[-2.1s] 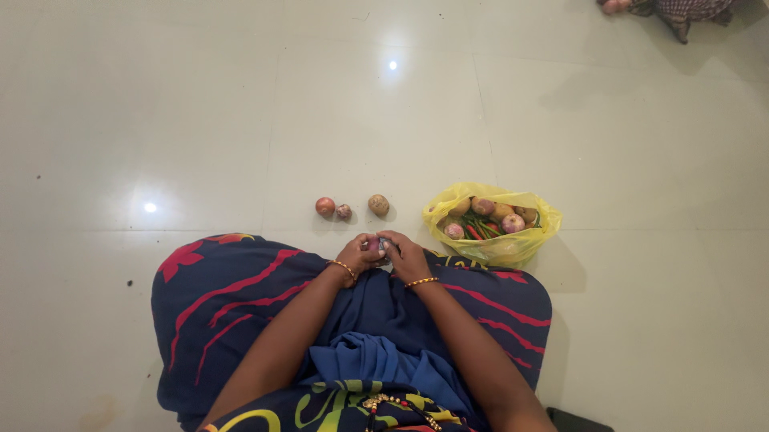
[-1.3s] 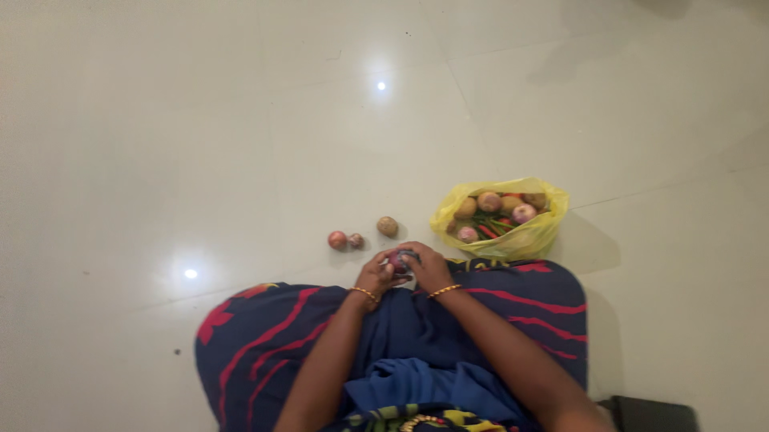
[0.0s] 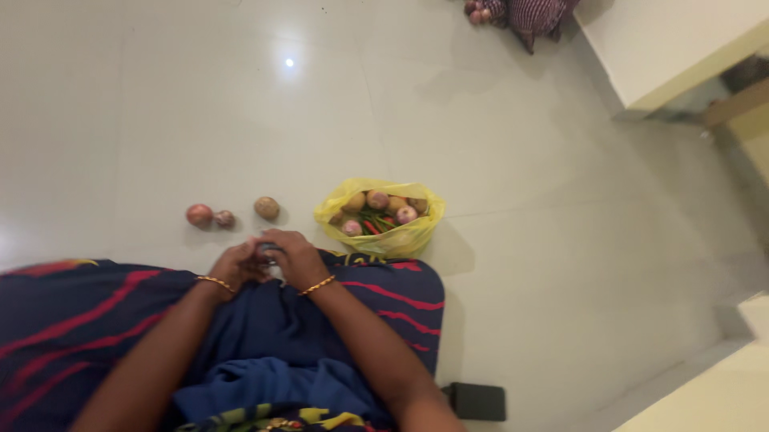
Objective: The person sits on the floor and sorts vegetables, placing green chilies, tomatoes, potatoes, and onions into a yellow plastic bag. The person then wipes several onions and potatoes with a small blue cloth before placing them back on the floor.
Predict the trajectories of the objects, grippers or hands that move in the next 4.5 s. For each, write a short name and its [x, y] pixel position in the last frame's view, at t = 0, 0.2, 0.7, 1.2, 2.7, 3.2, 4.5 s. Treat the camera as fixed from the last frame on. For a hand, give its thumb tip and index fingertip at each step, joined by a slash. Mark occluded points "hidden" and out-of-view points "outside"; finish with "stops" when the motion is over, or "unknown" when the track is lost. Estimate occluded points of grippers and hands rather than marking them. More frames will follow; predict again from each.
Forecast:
dark purple onion: [260, 251] [234, 259] [249, 255] [264, 257] [264, 255] stops
small blue cloth: [269, 248] [242, 252] [260, 257] [274, 258] [269, 255] [288, 251] [269, 252]
left hand: [248, 239]/[265, 253] [225, 241]/[237, 267] [249, 260]/[256, 245] [268, 269]/[268, 249] [275, 267]/[268, 244] [279, 267]/[269, 238] [284, 262]/[269, 242]
right hand: [271, 254]/[264, 238] [246, 266]/[237, 251] [263, 263]/[256, 247] [277, 259]/[268, 245] [273, 259]/[261, 247] [278, 254]/[276, 238] [284, 253]/[262, 242]

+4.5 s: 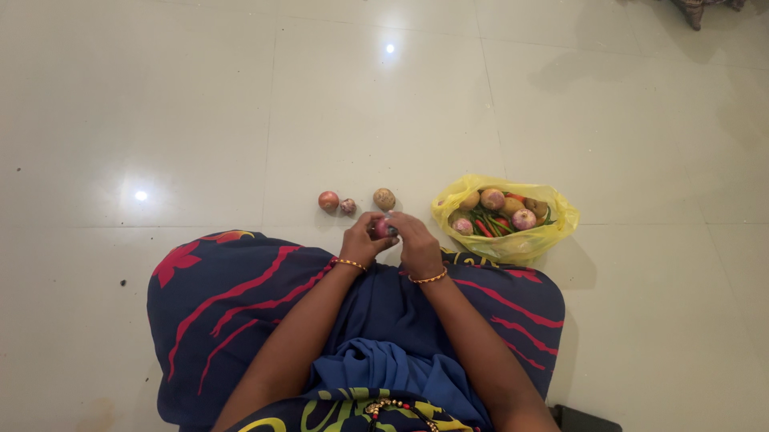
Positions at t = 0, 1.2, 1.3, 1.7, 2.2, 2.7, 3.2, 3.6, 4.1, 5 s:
dark purple onion: [382, 227] [384, 219] [385, 222] [377, 219] [389, 225] [380, 219] [389, 228] [382, 219] [380, 227] [375, 240]
small blue cloth: [393, 228] [402, 222] [403, 223] [396, 227] [406, 221] [398, 228] [405, 223] [401, 227] [375, 226] [374, 225]
left hand: [396, 240]/[384, 218] [388, 228]/[387, 216] [390, 229]/[388, 218] [385, 225]/[378, 217] [392, 234]/[389, 219] [384, 227]/[379, 218] [392, 236]/[390, 223] [389, 230]/[381, 220] [385, 229]/[381, 219] [381, 225]/[379, 220]
right hand: [405, 233]/[390, 218] [403, 227]/[403, 214] [405, 226]/[403, 213] [389, 233]/[395, 217] [405, 225]/[404, 215] [396, 232]/[399, 222] [405, 225]/[403, 216] [396, 231]/[401, 218] [391, 243]/[394, 207] [565, 392]/[582, 397]

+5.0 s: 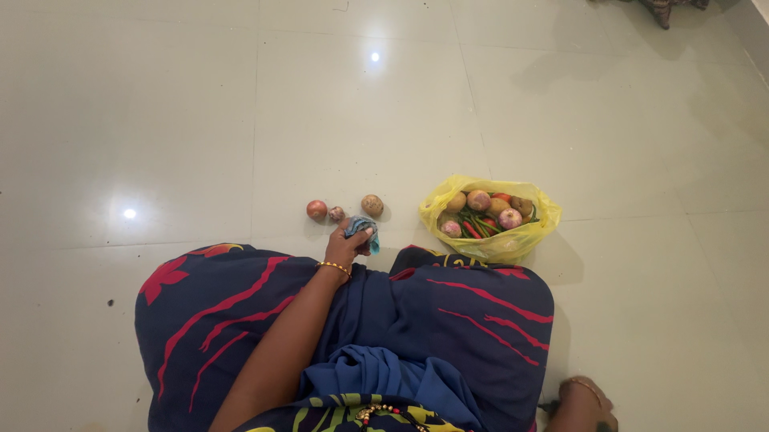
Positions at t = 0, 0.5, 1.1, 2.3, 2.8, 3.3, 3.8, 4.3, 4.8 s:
dark purple onion: [364, 246] hidden hidden [383, 240] [395, 234] [394, 233] [394, 231] [387, 232] [364, 223]
small blue cloth: [363, 230] [363, 231] [366, 233] [392, 235] [407, 230] [406, 228] [406, 228] [397, 230] [380, 230]
small pinkish onion: [336, 214] [336, 214] [336, 214] [336, 214] [331, 212] [327, 210] [323, 208] stops
left hand: [369, 231]/[367, 226] [370, 231]/[367, 228] [375, 234]/[371, 230] [370, 233]/[369, 233] [347, 229]/[345, 210] [323, 214]/[318, 204] [331, 220]/[317, 196] [389, 240]/[378, 219] [374, 232]/[364, 218]
right hand: [560, 386]/[578, 390] [565, 386]/[580, 395] [472, 267]/[477, 251] [376, 250]/[384, 228] [388, 238]/[401, 223] [387, 237]/[400, 221] [387, 237]/[399, 221] [383, 236]/[392, 217] [375, 242]/[380, 218]

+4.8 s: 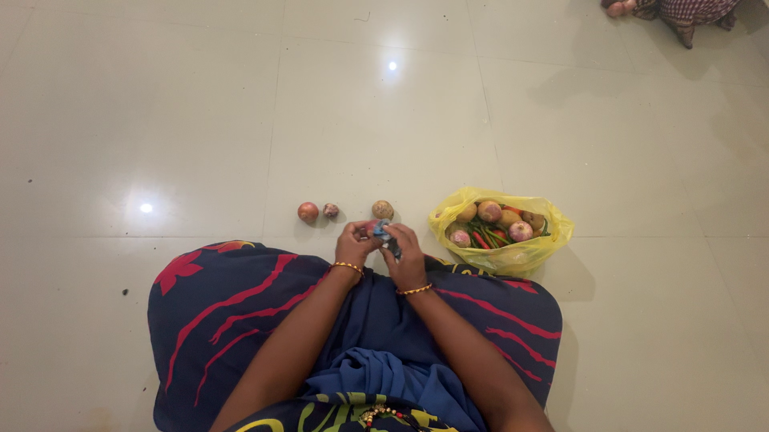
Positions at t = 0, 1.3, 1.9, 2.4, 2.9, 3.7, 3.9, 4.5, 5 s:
dark purple onion: [371, 228] [385, 239] [383, 238] [379, 234] [380, 230] [370, 234] [386, 237] [381, 243] [369, 227]
left hand: [380, 238]/[371, 223] [382, 252]/[384, 228] [389, 251]/[386, 229] [387, 243]/[379, 228] [379, 241]/[377, 224] [381, 242]/[374, 226] [383, 245]/[379, 231] [385, 253]/[383, 232] [380, 239]/[369, 219]
right hand: [381, 248]/[387, 224] [401, 229]/[397, 225] [396, 235]/[396, 225] [403, 230]/[400, 221] [396, 241]/[397, 221] [389, 243]/[378, 228] [399, 238]/[395, 223] [396, 240]/[386, 228] [387, 241]/[381, 226]

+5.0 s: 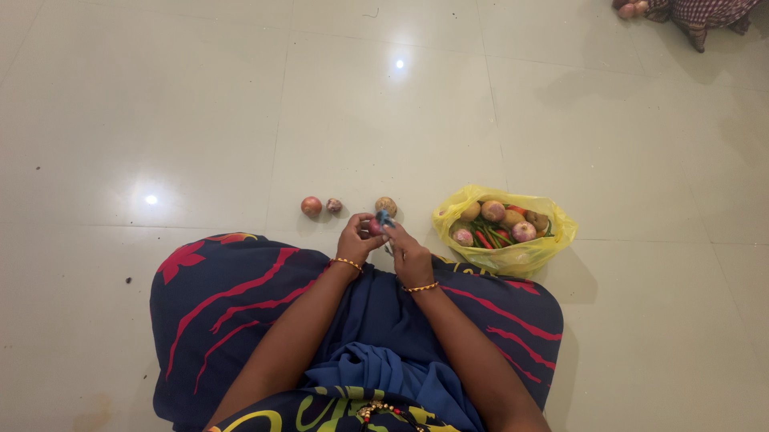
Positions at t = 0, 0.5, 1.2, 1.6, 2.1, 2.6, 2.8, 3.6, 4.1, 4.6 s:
dark purple onion: [375, 226] [387, 236] [376, 229] [348, 194] [327, 188] stops
small blue cloth: [386, 223] [392, 225] [391, 236] [398, 240] [398, 240] [398, 240] [397, 240] [397, 241] [396, 241] [429, 228]
left hand: [386, 238]/[375, 217] [390, 250]/[389, 221] [389, 241]/[376, 223] [357, 208]/[342, 180] [340, 200]/[323, 181] [339, 203]/[331, 183] [346, 211]/[336, 185] [345, 211]/[333, 180] [347, 213]/[331, 179] [321, 184]/[288, 172]
right hand: [393, 239]/[387, 225] [403, 235]/[398, 222] [407, 240]/[396, 228] [411, 237]/[402, 229] [412, 238]/[402, 231] [411, 238]/[402, 232] [411, 239]/[401, 232] [410, 239]/[401, 232] [409, 239]/[400, 233] [436, 228]/[428, 221]

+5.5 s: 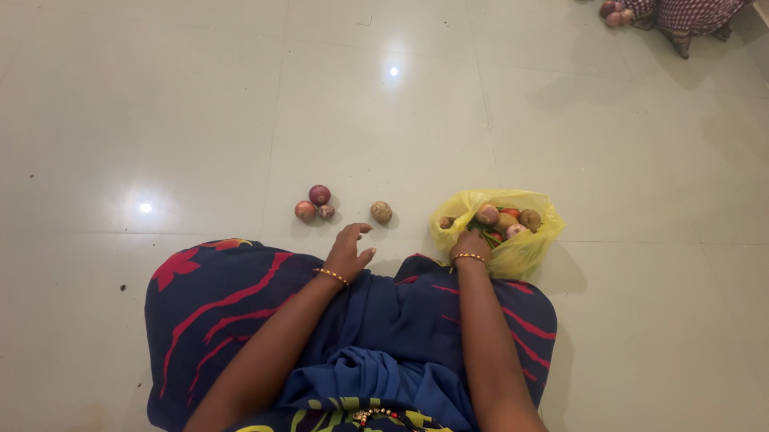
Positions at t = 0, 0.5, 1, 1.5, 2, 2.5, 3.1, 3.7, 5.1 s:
small blue cloth: [464, 225] [486, 222] [423, 235] [365, 234] [379, 231] [413, 235] [392, 231] [383, 224] [393, 228]
pale pink onion: hidden hidden [358, 243] [369, 244] [379, 245] [374, 223] [378, 227] [374, 231] [379, 226]
left hand: [372, 251]/[368, 229] [372, 231]/[366, 220] [361, 221]/[362, 228] [378, 251]/[380, 245] [382, 255]/[381, 232] [379, 233]/[372, 216] [382, 240]/[380, 217] stops
right hand: [457, 243]/[467, 232] [496, 218]/[507, 213] [431, 223]/[426, 218] [386, 251]/[369, 238] [399, 239]/[385, 227] [412, 236]/[409, 223] [394, 230]/[397, 217] [382, 239]/[380, 227] [389, 234]/[389, 221]

